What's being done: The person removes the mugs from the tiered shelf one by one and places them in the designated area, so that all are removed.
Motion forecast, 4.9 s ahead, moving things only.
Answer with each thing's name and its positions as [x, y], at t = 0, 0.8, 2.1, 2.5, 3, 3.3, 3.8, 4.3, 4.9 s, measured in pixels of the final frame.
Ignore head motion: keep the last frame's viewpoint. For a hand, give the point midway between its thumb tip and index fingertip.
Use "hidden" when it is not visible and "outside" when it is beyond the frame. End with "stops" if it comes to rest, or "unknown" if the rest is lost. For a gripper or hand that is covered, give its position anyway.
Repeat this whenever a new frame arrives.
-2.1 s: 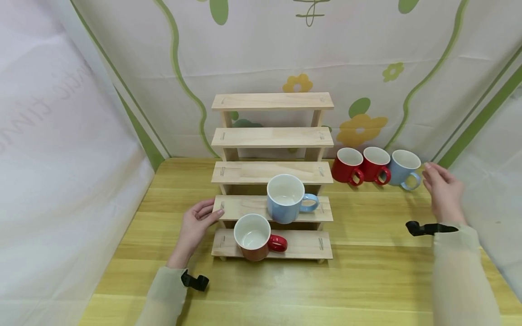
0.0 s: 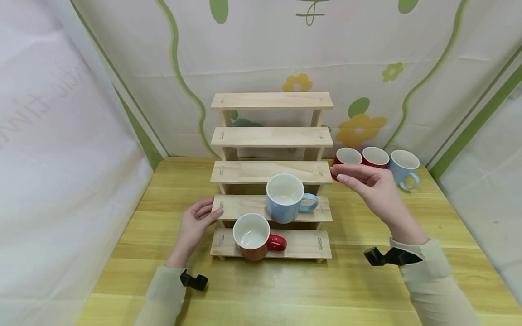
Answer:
light blue mug: [285, 198] [285, 198] [285, 198] [285, 198] [307, 182] [338, 166] [387, 149] [401, 150] [391, 174]
right hand: [339, 173] [313, 197] [306, 199] [308, 200] [333, 187] [366, 174] [418, 161] [431, 161] [414, 184]

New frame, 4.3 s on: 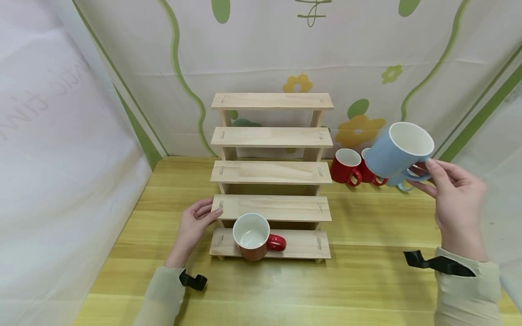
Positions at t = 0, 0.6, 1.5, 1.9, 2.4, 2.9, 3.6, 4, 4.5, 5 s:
light blue mug: [400, 151] [390, 175] [374, 191] [373, 191] [371, 194] stops
right hand: [429, 162] [412, 185] [393, 198] [391, 199] [389, 201] [387, 208] [404, 190] [397, 177] [359, 181] [314, 202]

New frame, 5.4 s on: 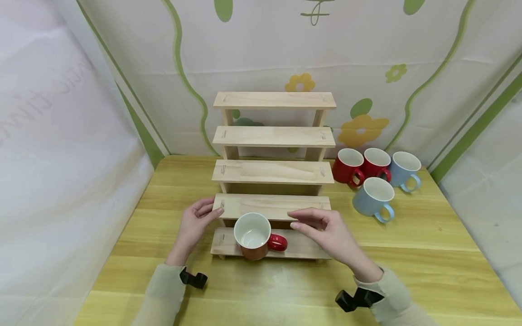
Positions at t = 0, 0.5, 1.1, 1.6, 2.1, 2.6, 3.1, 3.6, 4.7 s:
red mug: [253, 236] [253, 236] [253, 236] [253, 238] [253, 239] [263, 233] [295, 212] [341, 186] [422, 166]
right hand: [292, 222] [278, 237] [274, 244] [275, 242] [276, 242] [289, 238] [327, 219] [375, 201] [456, 182]

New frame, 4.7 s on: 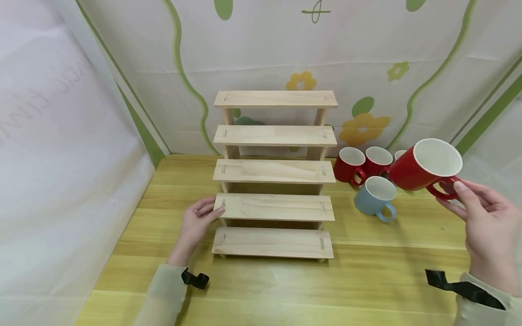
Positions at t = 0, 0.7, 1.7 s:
red mug: [425, 165] [428, 185] [409, 200]
right hand: [459, 182] [454, 199] [430, 213]

